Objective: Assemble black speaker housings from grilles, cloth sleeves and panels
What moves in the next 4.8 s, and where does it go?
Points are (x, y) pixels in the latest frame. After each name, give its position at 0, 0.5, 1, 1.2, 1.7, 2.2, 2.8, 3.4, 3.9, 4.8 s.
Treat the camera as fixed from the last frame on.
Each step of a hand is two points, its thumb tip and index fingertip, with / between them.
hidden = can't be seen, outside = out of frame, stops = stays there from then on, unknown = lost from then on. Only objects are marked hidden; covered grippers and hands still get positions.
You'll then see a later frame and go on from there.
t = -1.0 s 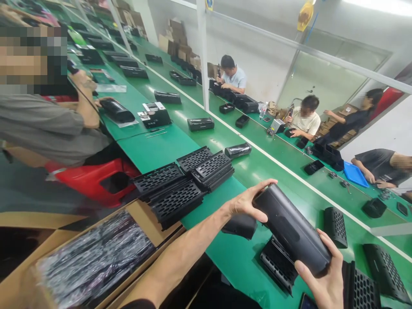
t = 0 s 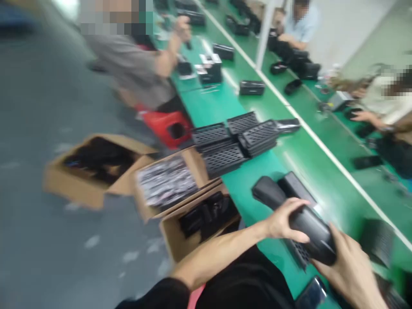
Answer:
black speaker housing: (313, 234) (323, 242) (322, 248) (313, 258) (309, 264) (301, 263) (319, 253) (355, 208) (370, 218) (370, 218)
black cloth sleeve: (268, 192) (268, 192) (268, 192) (268, 192) (268, 192) (268, 192) (268, 192) (269, 196) (283, 230) (296, 253)
left hand: (314, 253)/(314, 206) (298, 229)/(298, 201) (293, 232)/(293, 206) (287, 245)/(287, 215) (284, 249)/(282, 223) (283, 235)/(281, 223) (290, 218)/(287, 210) (277, 203)/(275, 206) (286, 229)/(283, 232) (290, 235)/(285, 228)

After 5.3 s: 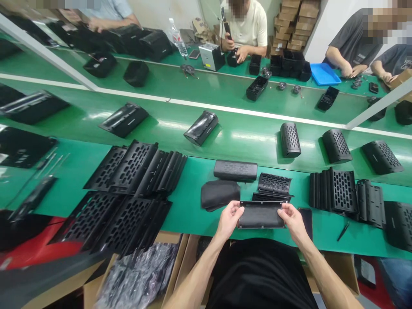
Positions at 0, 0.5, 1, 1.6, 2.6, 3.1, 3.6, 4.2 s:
black speaker housing: (202, 128) (202, 128) (202, 128) (202, 128) (202, 128) (206, 146) (217, 189) (168, 279)
curved black perforated grille: (261, 214) (258, 214) (255, 214) (241, 210) (200, 203) (178, 200) (192, 213) (214, 234)
black cloth sleeve: (261, 217) (258, 218) (257, 218) (247, 215) (211, 208) (193, 204) hidden hidden
left hand: (244, 208)/(242, 206) (240, 209)/(238, 206) (235, 212)/(233, 206) (208, 197)/(223, 209) unknown
right hand: (277, 209)/(281, 207) (277, 208)/(279, 206) (277, 204)/(278, 203) (269, 195)/(271, 195) (212, 130)/(222, 134) unknown

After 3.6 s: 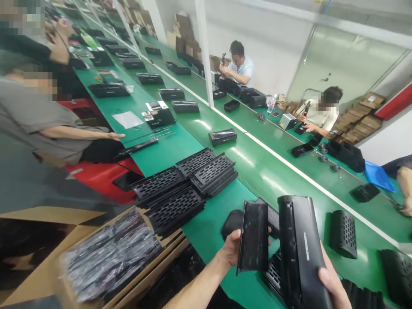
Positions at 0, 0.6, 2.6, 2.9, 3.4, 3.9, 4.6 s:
black speaker housing: (301, 249) (284, 282) (302, 271) (288, 270) (293, 285) (287, 285) (286, 307)
curved black perforated grille: (246, 251) (270, 267) hidden hidden hidden hidden outside
right hand: (320, 257)/(304, 232) (285, 302)/(306, 246) (301, 293)/(323, 250) (298, 299)/(311, 251) outside/(329, 285) outside/(318, 280) outside/(318, 298)

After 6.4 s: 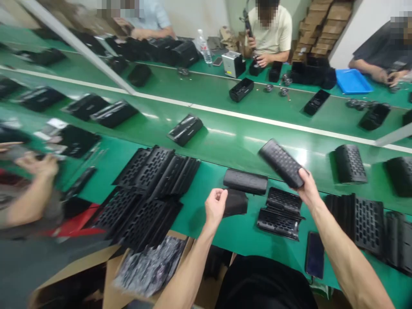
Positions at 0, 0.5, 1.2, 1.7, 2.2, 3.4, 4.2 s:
black speaker housing: (282, 163) (305, 161) stops
curved black perforated grille: (282, 163) (307, 160) stops
curved black perforated grille: (278, 223) (278, 223) (278, 223) (275, 226) (272, 230) (267, 231) (265, 230)
black cloth sleeve: (234, 203) (227, 203) (276, 227) (272, 233) (271, 234) (267, 234) (265, 233)
left hand: (226, 191)/(226, 192) (235, 204)/(236, 210) (261, 217)/(260, 212) (258, 218)/(252, 226) (255, 223)/(248, 228) (246, 229)/(247, 219) (242, 231)/(245, 219)
right hand: (298, 169)/(299, 167) (309, 166)/(314, 166) (296, 227)/(294, 229) (294, 228)/(294, 232) (290, 227)/(289, 228) (289, 231)/(289, 225) (286, 227)/(284, 222)

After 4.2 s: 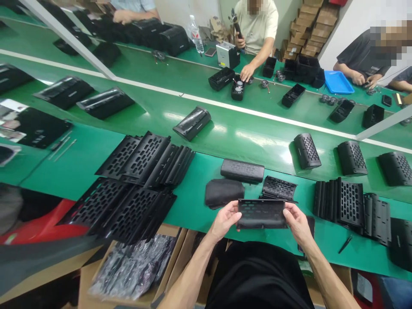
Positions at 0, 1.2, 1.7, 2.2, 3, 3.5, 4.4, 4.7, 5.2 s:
black speaker housing: (192, 123) hidden (214, 108) (234, 211) (229, 211) (243, 205) (251, 215) (254, 223) (259, 218)
curved black perforated grille: (262, 214) hidden (185, 221) (203, 216) (235, 208) hidden hidden hidden hidden
black cloth sleeve: (262, 216) hidden (185, 221) hidden hidden hidden hidden hidden hidden

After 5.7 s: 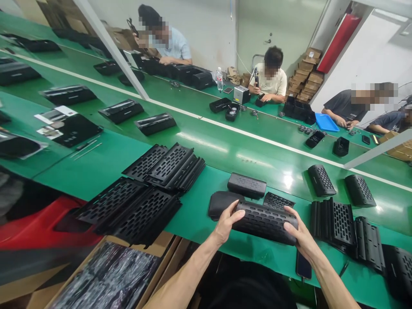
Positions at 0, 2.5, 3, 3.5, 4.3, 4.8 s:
curved black perforated grille: hidden hidden hidden hidden (167, 285) outside

